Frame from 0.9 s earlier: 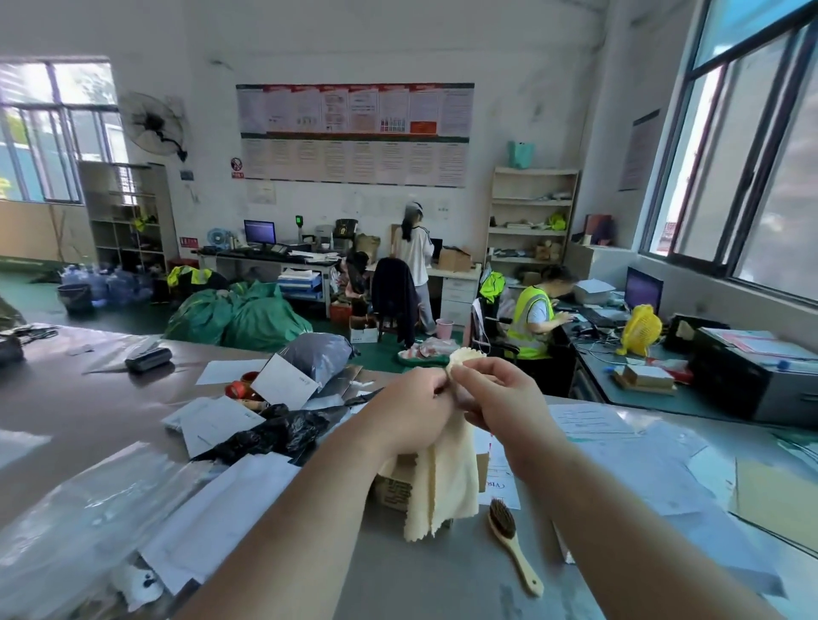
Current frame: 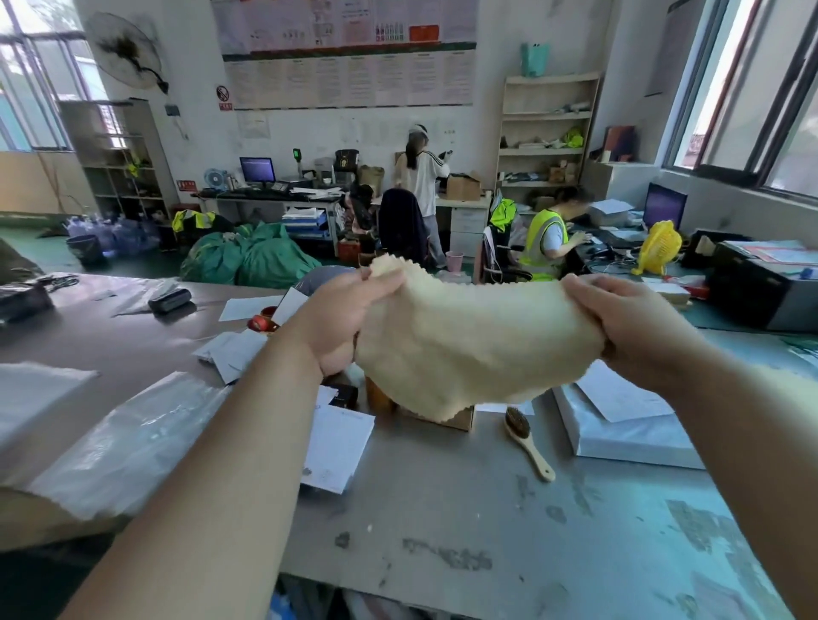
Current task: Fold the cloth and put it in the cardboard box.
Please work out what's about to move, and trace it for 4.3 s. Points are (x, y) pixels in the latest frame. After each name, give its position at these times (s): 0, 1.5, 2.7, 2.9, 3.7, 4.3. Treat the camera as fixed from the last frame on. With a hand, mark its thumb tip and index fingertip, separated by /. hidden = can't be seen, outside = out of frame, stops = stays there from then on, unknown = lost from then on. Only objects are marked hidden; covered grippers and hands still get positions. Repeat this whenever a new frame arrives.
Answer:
pale yellow cloth: (476, 339) (485, 433) (474, 451) (477, 448) (479, 442) (486, 439)
left hand: (398, 275)/(411, 285) (442, 428)/(443, 429) (452, 420)/(447, 424) (467, 422)/(476, 425) (453, 420)/(466, 430) (455, 403)/(494, 420)
right hand: (568, 269)/(553, 289) (532, 428)/(527, 421) (505, 436)/(495, 440) (486, 432)/(473, 440) (495, 423)/(502, 431) (470, 416)/(496, 436)

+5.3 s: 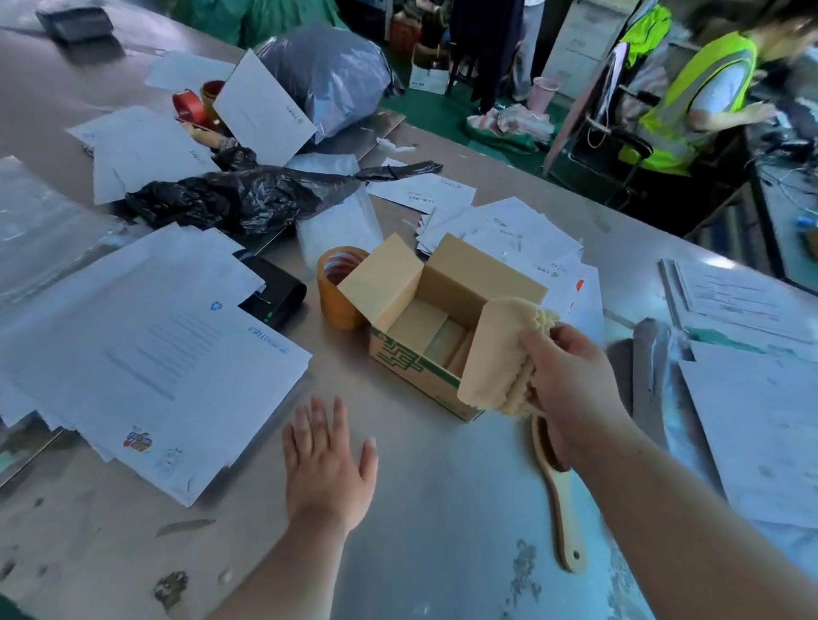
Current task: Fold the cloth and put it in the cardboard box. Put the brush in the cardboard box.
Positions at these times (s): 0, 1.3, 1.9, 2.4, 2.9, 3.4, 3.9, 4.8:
pale yellow cloth: (505, 355) (430, 336) (427, 327) stops
wooden bristle brush: (557, 479) hidden hidden (555, 448) (549, 463) (659, 307) (443, 336) (434, 350)
right hand: (523, 332)/(515, 337) (446, 321)/(476, 317) (407, 339)/(400, 332) (541, 453)/(556, 449) (551, 483)/(564, 487) (607, 343)/(603, 338) (471, 330)/(462, 316) (468, 341)/(454, 339)

